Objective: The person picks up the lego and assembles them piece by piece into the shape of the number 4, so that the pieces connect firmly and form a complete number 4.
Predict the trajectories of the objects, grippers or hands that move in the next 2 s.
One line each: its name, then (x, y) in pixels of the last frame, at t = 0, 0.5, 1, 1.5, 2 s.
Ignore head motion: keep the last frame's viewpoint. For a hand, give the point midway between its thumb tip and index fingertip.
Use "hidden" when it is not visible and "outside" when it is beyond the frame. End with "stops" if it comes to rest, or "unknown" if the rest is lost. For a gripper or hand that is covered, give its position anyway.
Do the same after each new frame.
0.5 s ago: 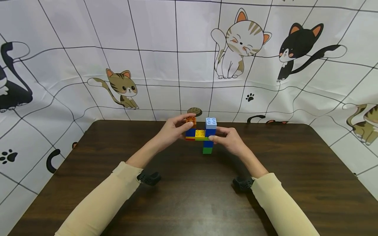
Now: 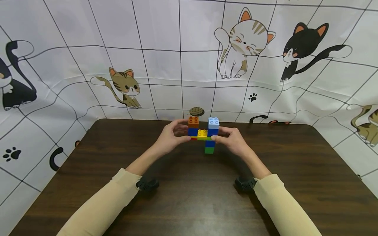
left hand: (188, 128) (188, 128) (184, 129) (184, 134) (185, 138)

